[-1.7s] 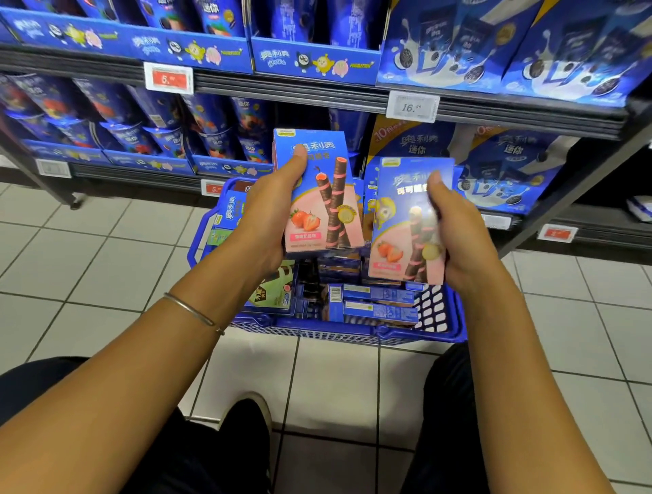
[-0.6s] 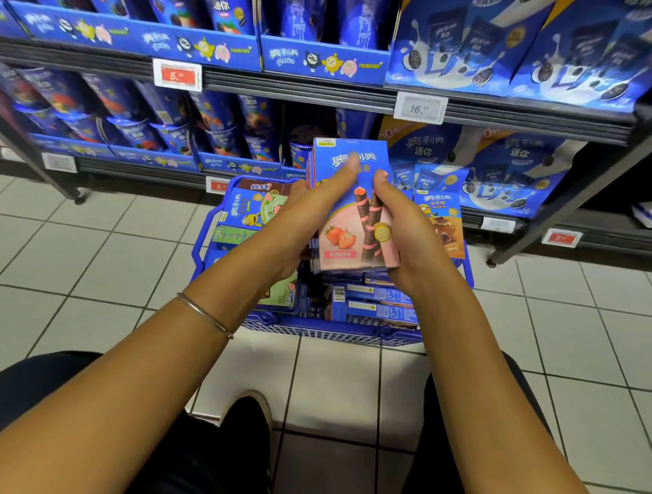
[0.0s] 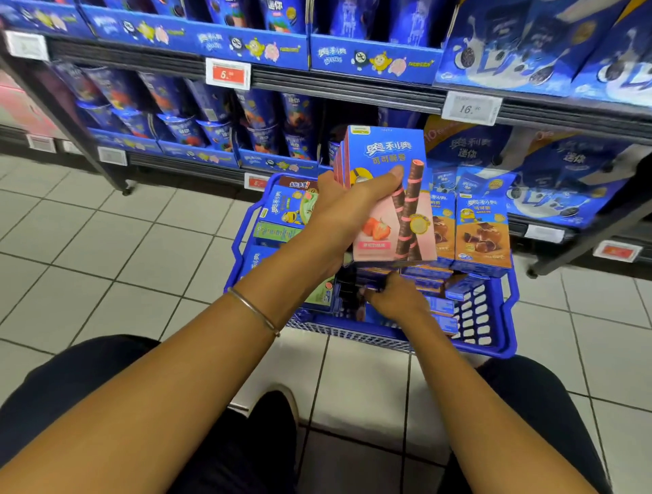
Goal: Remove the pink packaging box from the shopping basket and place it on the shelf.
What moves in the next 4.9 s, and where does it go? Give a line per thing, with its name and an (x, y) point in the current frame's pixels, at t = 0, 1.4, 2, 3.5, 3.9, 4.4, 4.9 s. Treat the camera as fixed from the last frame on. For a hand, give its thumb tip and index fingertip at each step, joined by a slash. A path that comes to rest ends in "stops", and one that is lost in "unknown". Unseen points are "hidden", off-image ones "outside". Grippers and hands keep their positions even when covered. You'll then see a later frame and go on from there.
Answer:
pink and blue strawberry wafer roll boxes: (433, 304) (471, 153) (409, 166) hidden hidden hidden hidden
pink and blue strawberry wafer roll boxes: (390, 196) (374, 184) (376, 245) hidden hidden hidden hidden
left hand: (397, 174)/(361, 181) (384, 158)/(359, 176) (354, 118)/(371, 164) unknown
right hand: (360, 292)/(384, 293) (500, 193)/(484, 170) (408, 171)/(404, 171) unknown

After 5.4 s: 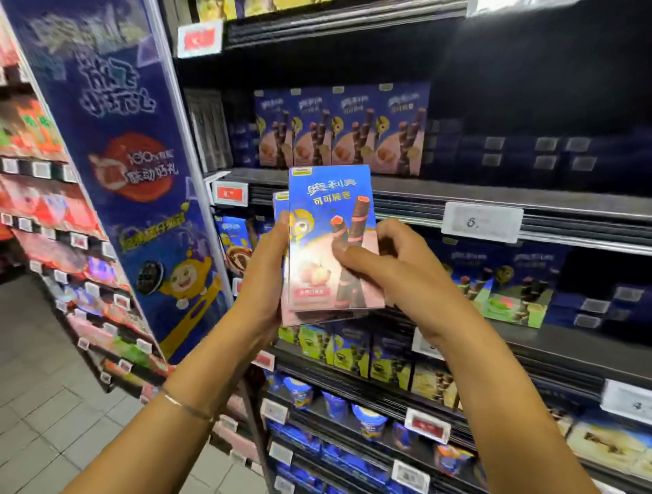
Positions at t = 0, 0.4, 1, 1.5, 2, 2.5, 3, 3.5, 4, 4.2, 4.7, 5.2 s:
pink and blue strawberry wafer roll boxes: (333, 237) (295, 190) (288, 140) (265, 122) (260, 120) stops
pink and blue strawberry wafer roll boxes: (321, 316) (233, 213) (183, 186) (182, 183) (179, 181) (180, 184) (172, 190) (202, 164) (278, 131) (286, 131) stops
pink and blue strawberry wafer roll boxes: hidden hidden hidden hidden hidden hidden hidden (213, 196) (222, 194) stops
left hand: (294, 219)/(325, 220) (227, 186)/(257, 197) (182, 156)/(221, 171) (185, 159)/(215, 171) (185, 158)/(217, 171) (188, 161)/(218, 172) (185, 156)/(226, 175) (186, 161)/(222, 178) (187, 161)/(222, 179) (192, 162)/(223, 179) stops
right hand: (336, 243)/(352, 246) (300, 194)/(311, 189) (281, 145)/(312, 137) (267, 137)/(287, 142) (273, 137)/(277, 142) (271, 133)/(288, 137) (217, 195)/(231, 187) (255, 172)/(263, 160) (309, 136)/(327, 124) (313, 134)/(334, 132) (317, 137)/(328, 136) (318, 144)/(331, 144)

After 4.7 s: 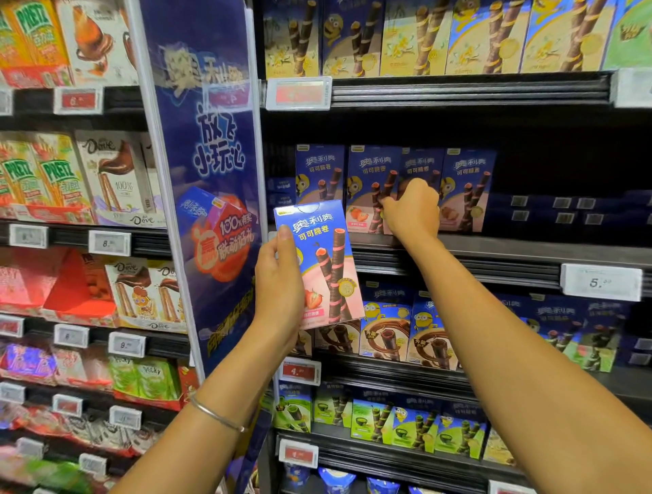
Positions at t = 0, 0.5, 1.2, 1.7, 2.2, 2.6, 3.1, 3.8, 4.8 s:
pink and blue strawberry wafer roll boxes: (320, 264) (321, 264) (341, 269) (388, 230) (439, 195) (428, 192) (421, 192) stops
pink and blue strawberry wafer roll boxes: hidden hidden hidden (335, 266) (333, 254) (343, 241) (362, 239) (400, 208) (483, 194)
left hand: (281, 227)/(298, 247) (284, 228)/(302, 245) (300, 228)/(332, 240) (301, 235)/(319, 247) (292, 227)/(308, 240) (299, 212)/(317, 224) (321, 210)/(336, 224) (360, 182)/(377, 197) (354, 188)/(280, 170)
right hand: (385, 196)/(403, 195) (383, 202)/(398, 202) (354, 260)/(357, 262) (407, 231)/(406, 230) (452, 195)/(464, 188) (442, 193)/(463, 198) (440, 196)/(453, 196) (426, 207)/(428, 196) (504, 206)/(515, 202)

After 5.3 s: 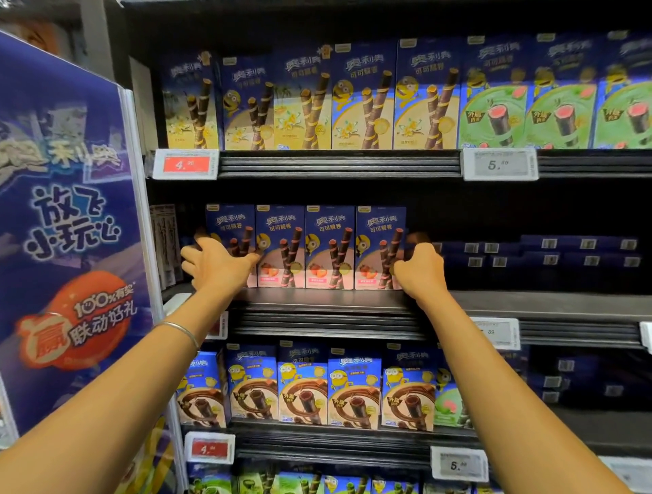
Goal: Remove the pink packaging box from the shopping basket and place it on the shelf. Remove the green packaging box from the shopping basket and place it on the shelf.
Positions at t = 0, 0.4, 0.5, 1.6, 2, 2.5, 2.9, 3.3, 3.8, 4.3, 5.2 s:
pink and blue strawberry wafer roll boxes: (231, 242) (233, 242) (234, 242) (232, 244) (240, 279) hidden hidden hidden hidden hidden hidden
pink and blue strawberry wafer roll boxes: (380, 247) (380, 248) (380, 248) (377, 247) (373, 271) hidden hidden hidden hidden hidden hidden
left hand: (261, 250)/(210, 247) (259, 255)/(212, 248) (259, 255)/(212, 246) (252, 240)/(202, 234) (307, 360)/(287, 333) outside outside outside outside outside outside
right hand: (399, 265)/(405, 256) (379, 257)/(393, 258) (379, 257)/(394, 259) (378, 252)/(403, 248) (420, 350)/(427, 333) outside outside outside outside outside outside

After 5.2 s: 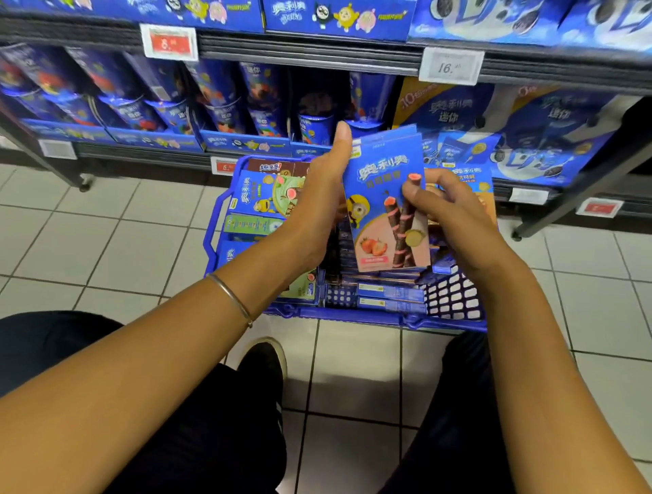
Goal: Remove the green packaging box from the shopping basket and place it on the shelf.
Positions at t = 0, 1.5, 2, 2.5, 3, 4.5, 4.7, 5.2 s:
pink and blue strawberry wafer roll boxes: (387, 202) (360, 168) (357, 180) (365, 169) (351, 122) (318, 135) (304, 114) hidden
pink and blue strawberry wafer roll boxes: (390, 297) (390, 297) (354, 292) (329, 278) (397, 247) (343, 89) outside hidden
left hand: (343, 134)/(380, 166) (361, 141)/(348, 150) (356, 156)/(348, 162) (366, 144)/(358, 150) (362, 91)/(372, 104) (316, 73)/(377, 95) (302, 78)/(360, 90) unknown
right hand: (406, 185)/(405, 182) (387, 307)/(385, 292) (385, 297)/(381, 286) (369, 306)/(371, 270) (420, 237)/(418, 219) (381, 106)/(352, 123) (353, 97)/(352, 113) unknown

